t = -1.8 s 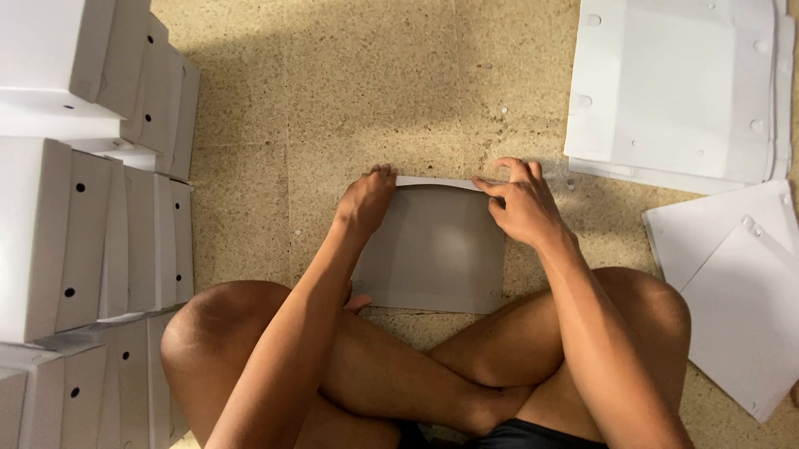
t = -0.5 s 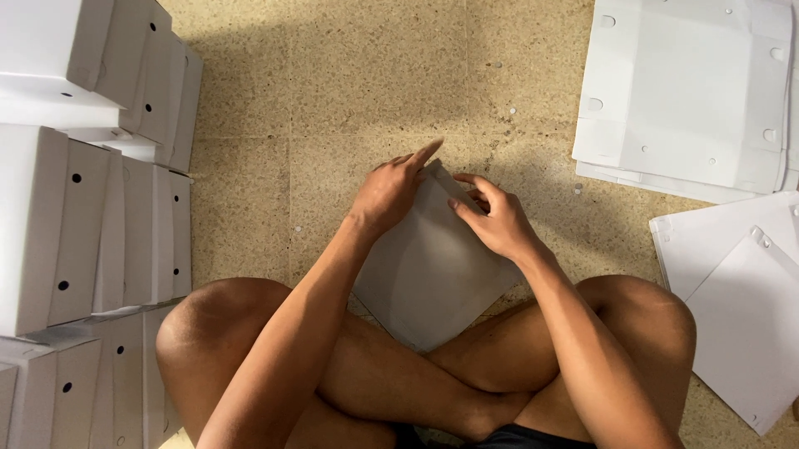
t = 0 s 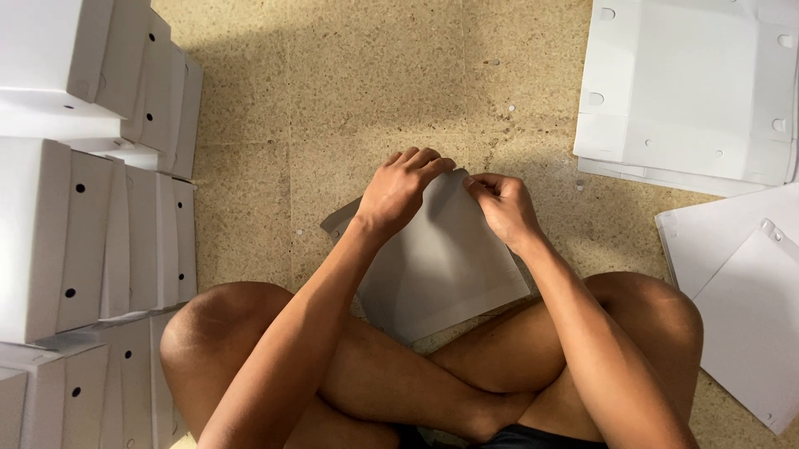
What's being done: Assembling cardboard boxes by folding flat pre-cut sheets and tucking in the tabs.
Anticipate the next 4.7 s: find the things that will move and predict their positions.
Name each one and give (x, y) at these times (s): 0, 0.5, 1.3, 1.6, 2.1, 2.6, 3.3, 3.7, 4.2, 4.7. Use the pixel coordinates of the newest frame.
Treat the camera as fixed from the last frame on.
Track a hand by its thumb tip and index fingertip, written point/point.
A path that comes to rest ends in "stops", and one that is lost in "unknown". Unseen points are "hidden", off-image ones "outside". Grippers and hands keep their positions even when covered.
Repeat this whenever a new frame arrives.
grey and white cardboard box lid: (428, 256) (431, 244) (431, 243) (428, 239) (425, 246) (436, 241) (427, 242) (430, 243) (407, 197) (396, 180)
left hand: (428, 168)/(450, 168) (484, 156)/(487, 165) (483, 177)/(484, 177) (480, 170)/(476, 167) (474, 182)/(473, 177) (483, 180)/(478, 173) (464, 186)/(477, 174) (483, 248)/(474, 201) (454, 291)/(446, 251) (454, 252)/(452, 248)
right hand: (466, 181)/(460, 190) (496, 178)/(487, 181) (477, 178)/(476, 179) (483, 181)/(481, 179) (487, 184)/(484, 185) (489, 178)/(484, 172) (484, 185)/(488, 175) (493, 186)/(500, 183) (464, 245)/(473, 242) (462, 227)/(469, 217)

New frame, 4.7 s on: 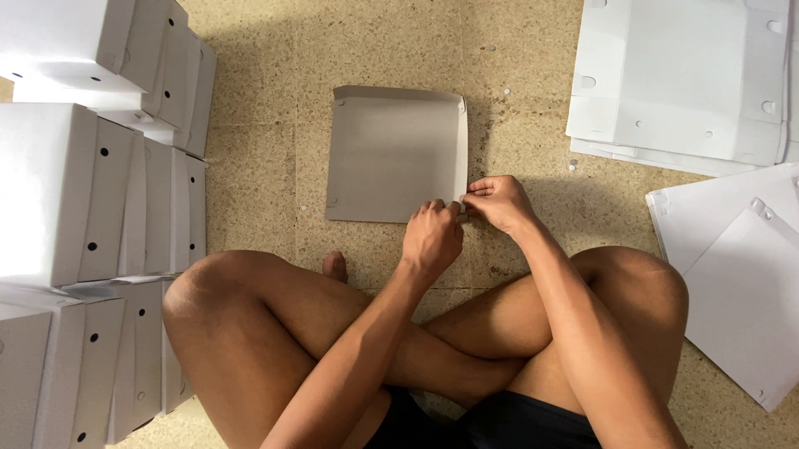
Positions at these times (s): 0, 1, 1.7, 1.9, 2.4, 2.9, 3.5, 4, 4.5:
grey and white cardboard box lid: (398, 156) (380, 170) (379, 166) (379, 165) (378, 171) (375, 173) (371, 187) stops
left hand: (452, 225)/(451, 222) (453, 210)/(449, 203) (442, 194)/(445, 191) (443, 192)/(446, 189) (446, 197)/(448, 193) (443, 201)/(448, 198) (440, 194)/(443, 193) (444, 198)/(447, 190) (448, 196)/(447, 192)
right hand: (460, 202)/(468, 193) (459, 199)/(461, 184) (456, 192)/(457, 174) (458, 187)/(460, 168) (462, 194)/(460, 183) (457, 196)/(457, 187) (454, 187)/(459, 176) stops

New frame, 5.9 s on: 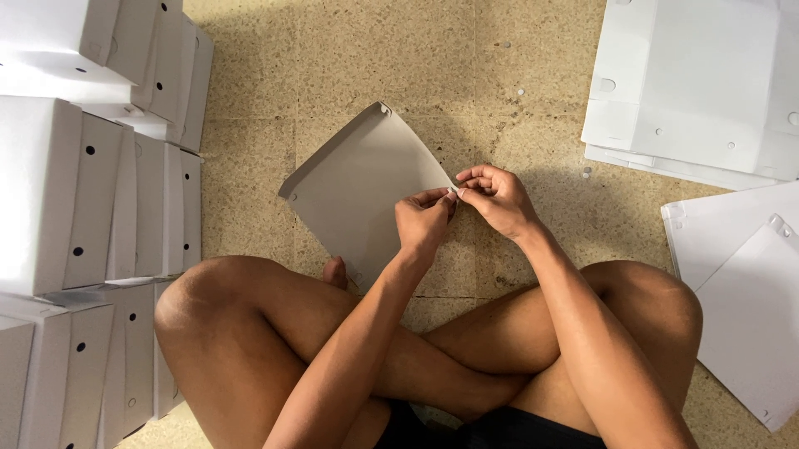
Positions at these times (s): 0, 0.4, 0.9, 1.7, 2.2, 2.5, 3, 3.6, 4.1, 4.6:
grey and white cardboard box lid: (368, 197) (378, 170) (400, 137) (427, 126) (427, 130) (422, 122) (420, 127) (397, 152) (378, 176) (378, 174)
left hand: (451, 196)/(449, 195) (453, 190)/(459, 176) (442, 206)/(437, 183) (438, 207)/(446, 172) (440, 210)/(443, 183) (440, 199)/(430, 169) (437, 202)/(433, 185) (437, 204)/(442, 201) (447, 206)/(448, 199) (447, 210)/(448, 197)
right hand: (462, 194)/(458, 179) (471, 179)/(476, 166) (456, 208)/(450, 195) (448, 210)/(454, 207) (448, 215)/(452, 211) (457, 200)/(461, 173) (457, 206)/(482, 178) (454, 210)/(459, 195) (454, 206)/(458, 189) (463, 203)/(466, 183)

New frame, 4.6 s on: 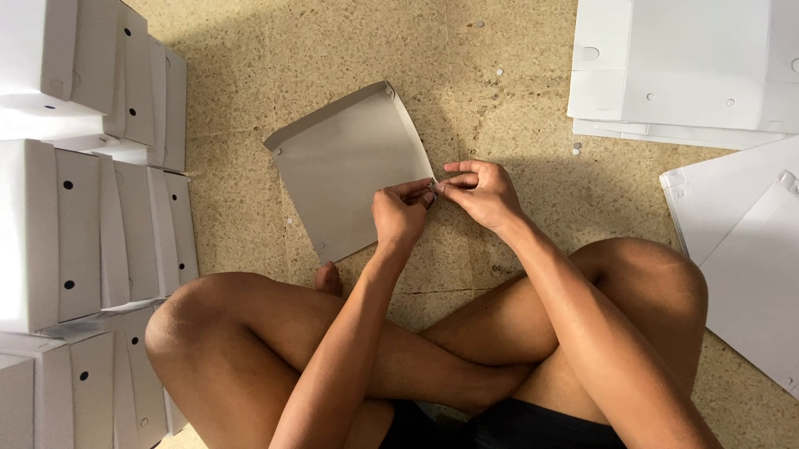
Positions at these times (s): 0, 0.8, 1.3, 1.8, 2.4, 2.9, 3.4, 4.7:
grey and white cardboard box lid: (353, 173) (354, 174) (351, 179) (354, 177) (355, 178) (382, 174) (402, 157) (381, 134)
left hand: (429, 201)/(429, 187) (430, 195)/(430, 181) (428, 194)/(427, 183) (428, 202)/(432, 189) (424, 199)/(426, 181) (398, 193)/(391, 163) (373, 234)/(390, 186) (438, 187)/(434, 185)
right hand: (444, 192)/(446, 170) (444, 185)/(450, 169) (435, 192)/(436, 181) (433, 200)/(436, 184) (435, 191)/(437, 188) (471, 179)/(472, 180) (463, 165)/(496, 161) (451, 173)/(454, 176)

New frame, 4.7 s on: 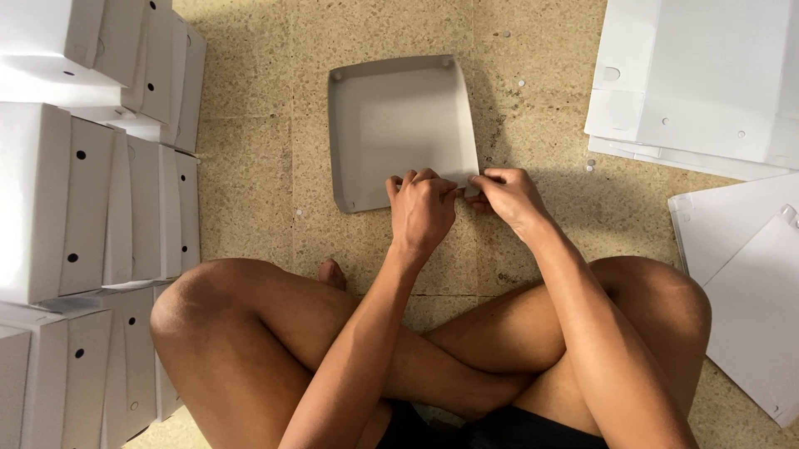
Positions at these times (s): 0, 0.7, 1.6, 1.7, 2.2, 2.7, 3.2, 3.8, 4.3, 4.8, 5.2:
grey and white cardboard box lid: (403, 133) (397, 148) (388, 162) (388, 162) (380, 172) (383, 173) (392, 185) (398, 221) (393, 218) (396, 217) (397, 212)
left hand: (455, 192)/(451, 189) (451, 203)/(457, 202) (463, 210)/(458, 195) (463, 209)/(451, 186) (457, 185)/(461, 184) (457, 191)/(464, 187) (470, 192)/(471, 193) (472, 187)/(467, 192) (457, 182)/(461, 176) (464, 183)/(465, 177) (465, 178)/(466, 172)
right hand: (469, 179)/(471, 182) (481, 180)/(486, 176) (477, 180)/(479, 173) (477, 179)/(477, 170) (469, 191)/(466, 175) (462, 198)/(472, 195) (482, 192)/(477, 177) (476, 189)/(458, 176) (475, 183)/(478, 177) (472, 179)/(469, 188) (474, 174)/(473, 177)

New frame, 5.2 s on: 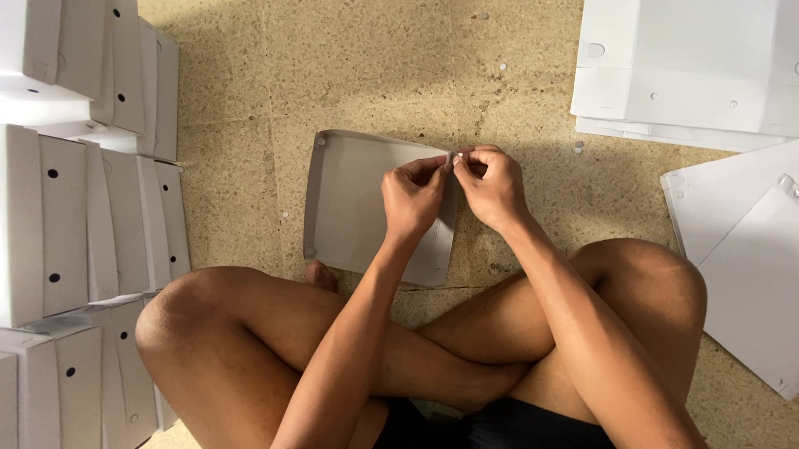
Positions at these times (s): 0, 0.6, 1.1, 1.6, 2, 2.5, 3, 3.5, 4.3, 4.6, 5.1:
grey and white cardboard box lid: (380, 208) (387, 204) (389, 206) (388, 208) (387, 206) (384, 206) (379, 207) (419, 189) (364, 158) (357, 151) (362, 166)
left hand: (445, 168)/(446, 161) (446, 160)/(446, 154) (443, 160)/(448, 152) (447, 159)/(441, 150) (437, 151)/(438, 147) (438, 154)/(441, 151) (439, 160)/(447, 154) (442, 203)/(441, 178) (428, 222)/(431, 231) (415, 204)/(413, 202) (435, 204)/(438, 198)
right hand: (455, 163)/(455, 166) (456, 157)/(454, 161) (454, 159)/(457, 156) (449, 158)/(452, 152) (447, 164)/(445, 152) (442, 164)/(449, 156) (447, 157)/(456, 158) (495, 143)/(492, 151) (430, 198)/(441, 193) (428, 196)/(432, 189) (448, 203)/(447, 202)

